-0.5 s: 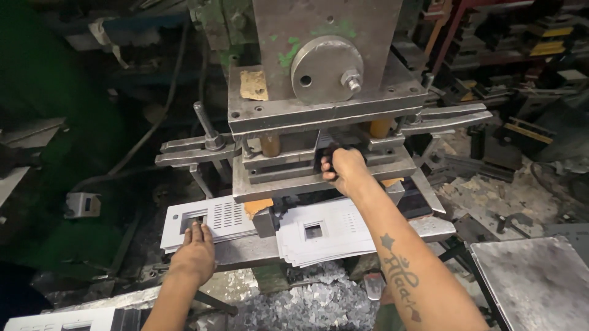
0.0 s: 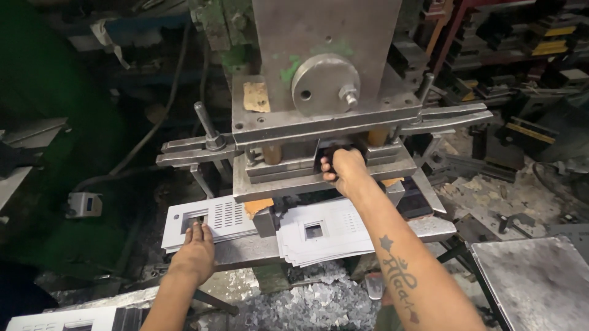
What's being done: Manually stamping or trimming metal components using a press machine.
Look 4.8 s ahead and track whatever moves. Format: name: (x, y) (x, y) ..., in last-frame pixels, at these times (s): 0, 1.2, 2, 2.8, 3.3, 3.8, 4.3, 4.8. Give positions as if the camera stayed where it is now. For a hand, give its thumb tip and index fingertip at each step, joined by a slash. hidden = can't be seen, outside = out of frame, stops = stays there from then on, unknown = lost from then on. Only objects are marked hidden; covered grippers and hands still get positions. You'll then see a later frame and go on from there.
white slotted metal plate: (337, 147) (327, 230) stops
white slotted metal plate: (208, 221) (208, 221) (206, 222) (197, 230) (169, 247) (310, 212) (340, 148) (335, 145)
left hand: (205, 254)/(202, 225) (193, 239)/(196, 233) (181, 251)/(189, 230) (175, 252)/(148, 247) (121, 274)/(131, 274) (239, 225)/(251, 224) (279, 216)/(292, 210) (186, 250)/(183, 245)
right hand: (334, 157)/(329, 153) (347, 274)/(338, 284) (339, 297)/(331, 310) (334, 310)/(329, 319) (337, 306)/(330, 315) (327, 258)/(316, 256) (326, 163)/(319, 165) (332, 159)/(327, 154)

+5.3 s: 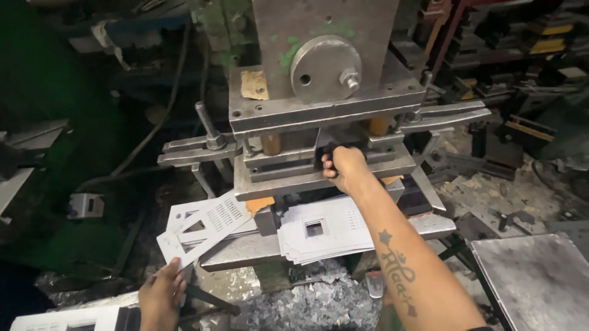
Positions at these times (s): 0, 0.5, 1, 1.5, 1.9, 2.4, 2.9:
white slotted metal plate: (341, 141) (340, 143) (340, 142) (340, 148) (333, 182) (334, 236) (334, 236)
white slotted metal plate: (204, 228) (199, 230) (196, 232) (200, 234) (172, 253) (303, 203) (350, 147)
left hand: (175, 262)/(176, 268) (167, 263)/(167, 270) (157, 266)/(162, 271) (158, 269)/(163, 275) (120, 299)/(128, 295) (231, 233)/(243, 232) (284, 220)/(297, 215)
right hand: (333, 154)/(329, 152) (333, 155)/(328, 152) (334, 155)/(330, 153) (334, 154)/(329, 150) (352, 200)/(348, 204) (348, 248)/(339, 261) (329, 178)/(321, 180)

